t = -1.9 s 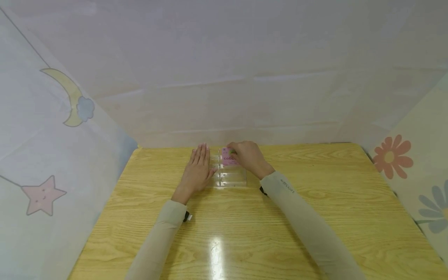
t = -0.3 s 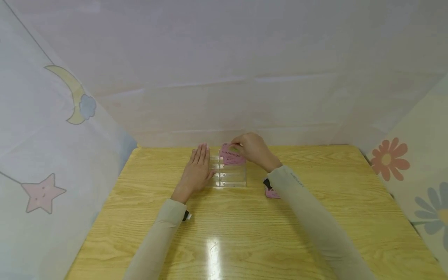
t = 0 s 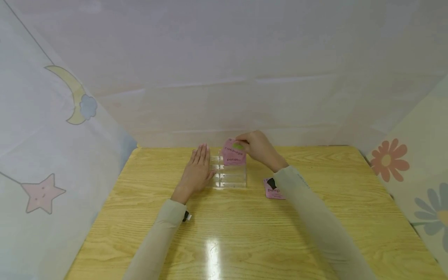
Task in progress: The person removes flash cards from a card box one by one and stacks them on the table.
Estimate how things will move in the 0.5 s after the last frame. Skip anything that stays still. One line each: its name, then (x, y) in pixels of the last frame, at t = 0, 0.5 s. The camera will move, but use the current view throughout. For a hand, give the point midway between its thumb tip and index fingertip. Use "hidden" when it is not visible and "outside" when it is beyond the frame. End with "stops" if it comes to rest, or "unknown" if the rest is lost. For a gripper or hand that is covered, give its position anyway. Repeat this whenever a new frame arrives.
pink cabbage flash card: (234, 150) (244, 148)
right hand: (240, 143) (254, 139)

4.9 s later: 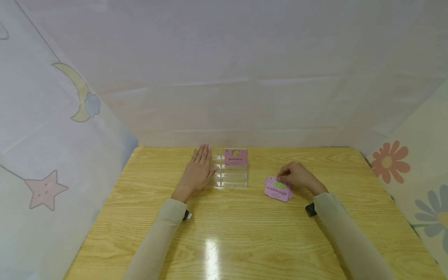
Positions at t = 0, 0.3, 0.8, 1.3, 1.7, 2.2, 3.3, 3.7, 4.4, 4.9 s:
right hand: (283, 180) (285, 177) (281, 172) (276, 166) (268, 160) (258, 156) (237, 158) (236, 157) stops

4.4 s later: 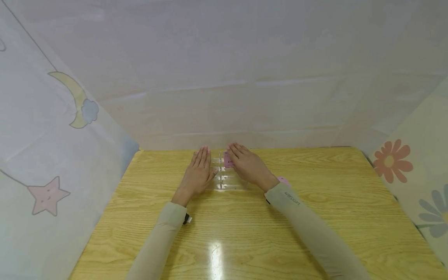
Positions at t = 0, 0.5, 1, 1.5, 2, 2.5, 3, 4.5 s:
pink potato flash card: (229, 160) (229, 160) (229, 160) (232, 160) (232, 159) (230, 158) (229, 156) (248, 158)
right hand: (235, 158) (236, 156) (235, 154) (235, 154) (235, 155) (234, 156) (235, 149) (258, 148)

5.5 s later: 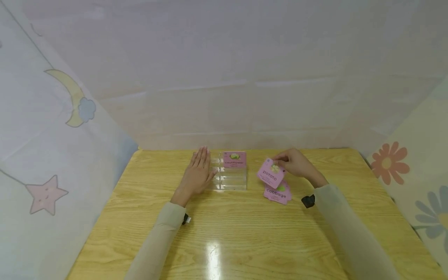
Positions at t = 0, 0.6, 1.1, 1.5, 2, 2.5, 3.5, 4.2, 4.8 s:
pink potato flash card: (271, 173) (274, 181) (277, 187) stops
right hand: (279, 162) (283, 171) (285, 177) (286, 179) (284, 179) (282, 181) (281, 176) (275, 172) (267, 167)

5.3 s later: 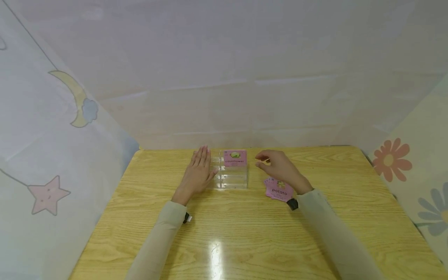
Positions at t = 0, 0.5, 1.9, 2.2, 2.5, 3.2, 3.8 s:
right hand: (261, 162) (251, 159) (232, 157) (232, 157) (233, 157) (233, 156) (235, 154)

